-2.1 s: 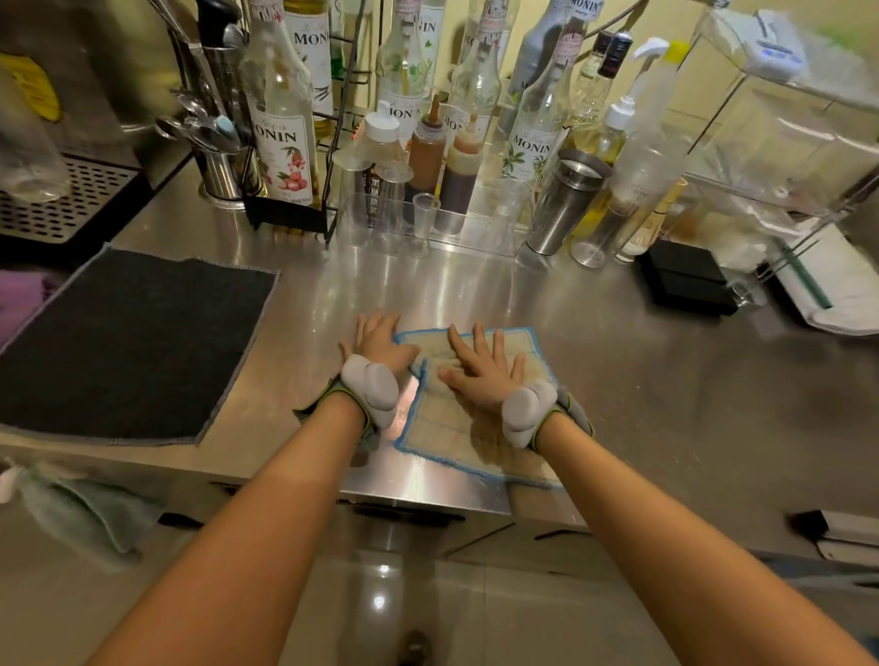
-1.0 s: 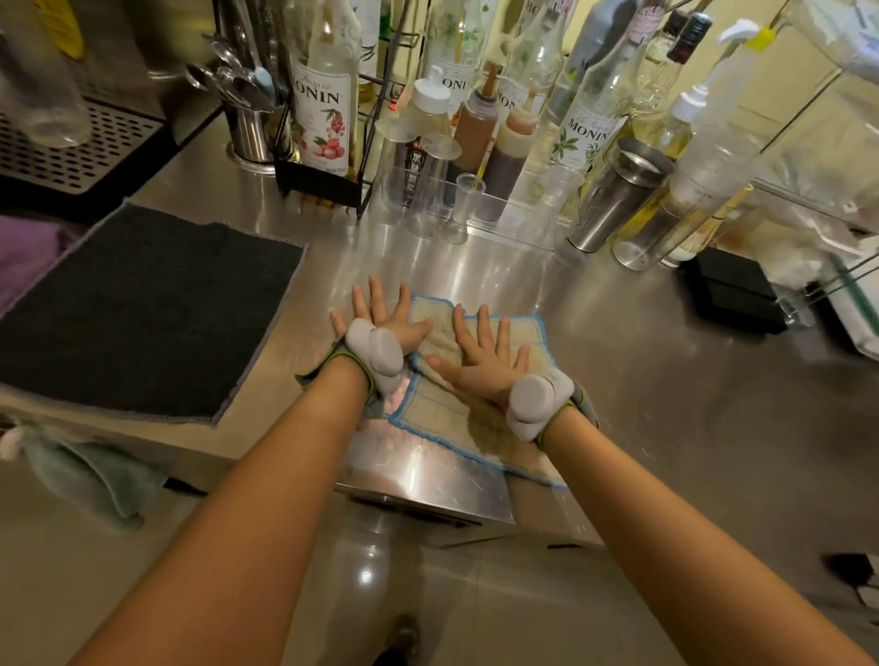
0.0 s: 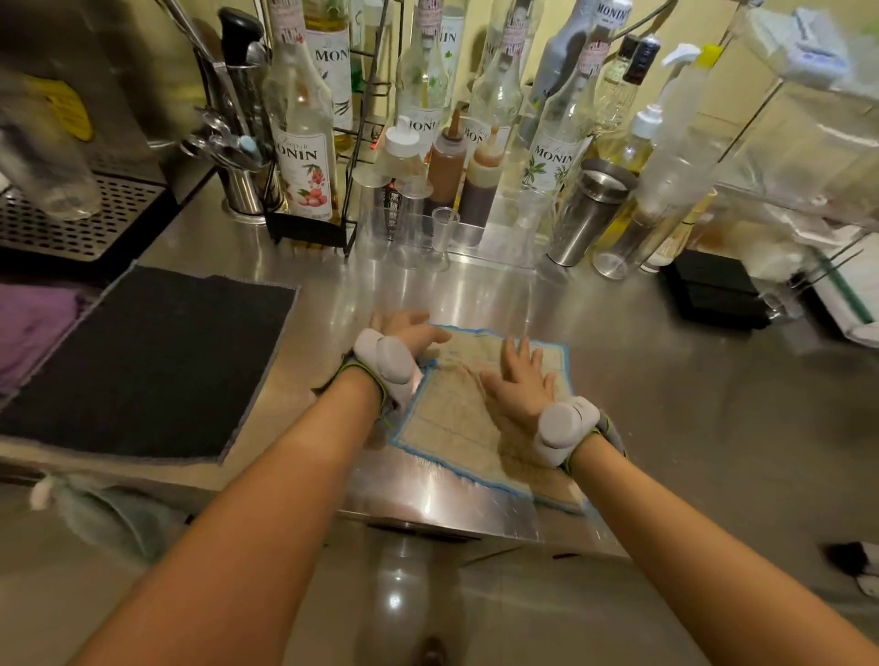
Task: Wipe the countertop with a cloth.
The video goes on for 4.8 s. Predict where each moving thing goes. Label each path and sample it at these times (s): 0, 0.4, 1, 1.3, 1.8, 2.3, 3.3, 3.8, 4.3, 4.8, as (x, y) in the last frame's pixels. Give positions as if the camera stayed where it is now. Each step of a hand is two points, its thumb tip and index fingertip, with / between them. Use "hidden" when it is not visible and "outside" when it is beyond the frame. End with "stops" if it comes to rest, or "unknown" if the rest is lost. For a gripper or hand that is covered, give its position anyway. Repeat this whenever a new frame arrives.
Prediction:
beige cloth with blue trim: (483, 409) (511, 393) (530, 349) (527, 363) (503, 434) (437, 465) (458, 379) (456, 368) (473, 323) (514, 141)
left hand: (447, 335)/(430, 319) (499, 357)/(489, 321) (526, 313)/(506, 281) (526, 328)/(507, 293) (501, 401)/(484, 354) (433, 442)/(420, 389) (456, 345)/(436, 306) (402, 309)/(394, 302) (448, 244)/(429, 245) (495, 32)/(475, 31)
right hand: (479, 368)/(509, 329) (496, 367)/(530, 321) (516, 321)/(543, 283) (512, 339)/(543, 295) (488, 407)/(527, 356) (420, 452)/(468, 391) (441, 356)/(477, 305) (518, 320)/(526, 320) (529, 264)/(548, 244) (603, 84)/(619, 64)

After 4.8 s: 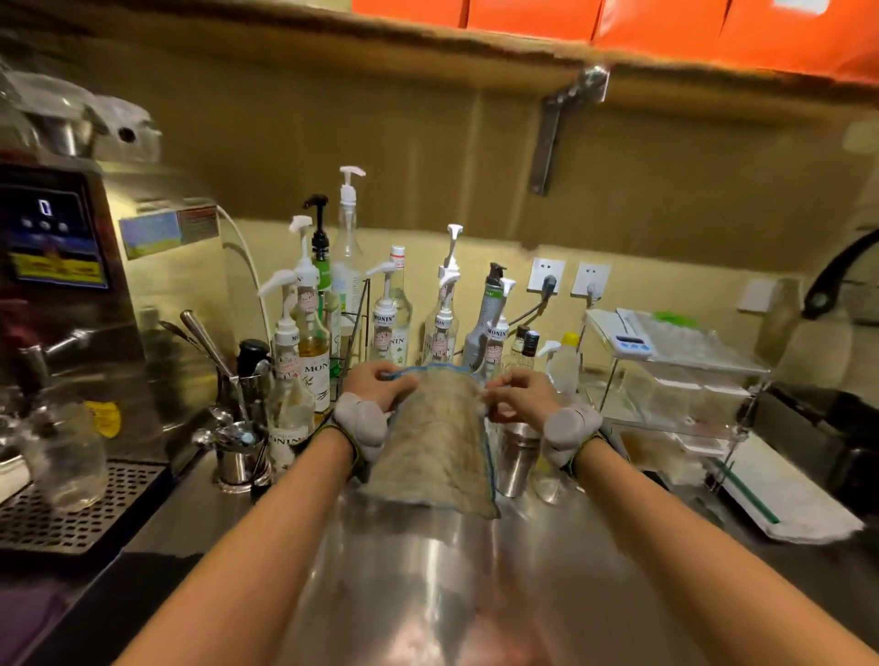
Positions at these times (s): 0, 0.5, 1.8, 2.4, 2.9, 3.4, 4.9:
beige cloth with blue trim: (437, 439) (417, 408) (451, 365) (434, 375) (408, 384) (397, 378) (342, 388)
left hand: (418, 379)/(405, 383) (434, 315)/(430, 310) (430, 394)/(424, 400) (393, 340)/(386, 361) (410, 330)/(395, 348) (393, 332)/(395, 344) (354, 339)/(350, 357)
right hand: (487, 400)/(491, 395) (457, 337)/(443, 319) (474, 260)/(484, 279) (498, 311)/(508, 330) (422, 326)/(429, 342) (400, 323)/(405, 336) (347, 339)/(323, 353)

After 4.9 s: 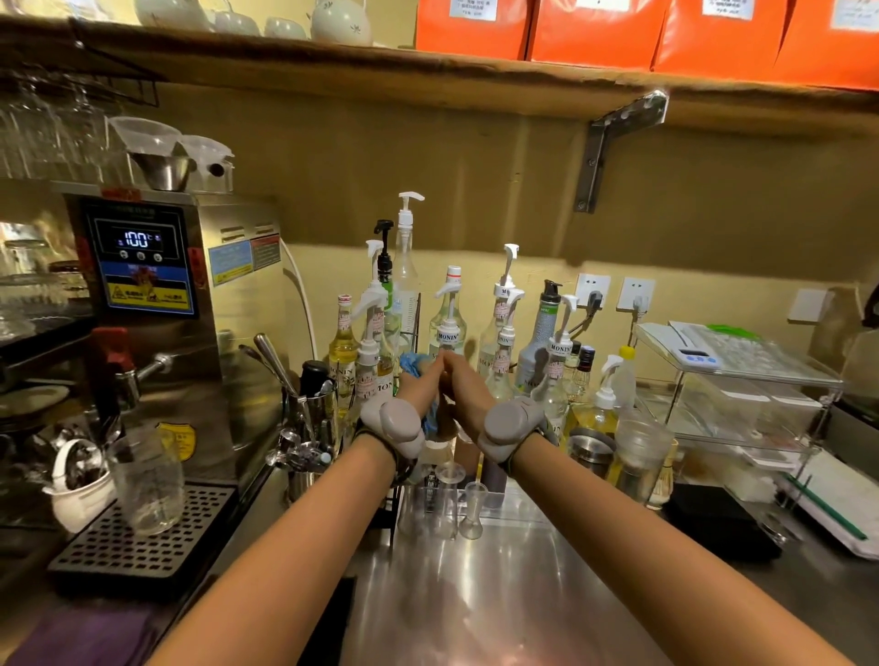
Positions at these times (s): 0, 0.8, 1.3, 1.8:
beige cloth with blue trim: (434, 405) (396, 415) (371, 473) (364, 529)
left hand: (444, 356)/(433, 374) (384, 384)/(374, 394) (358, 459)/(355, 471) (333, 527)/(330, 521)
right hand: (441, 356)/(418, 370) (401, 415)/(402, 441) (387, 468)/(400, 473) (393, 533)/(396, 531)

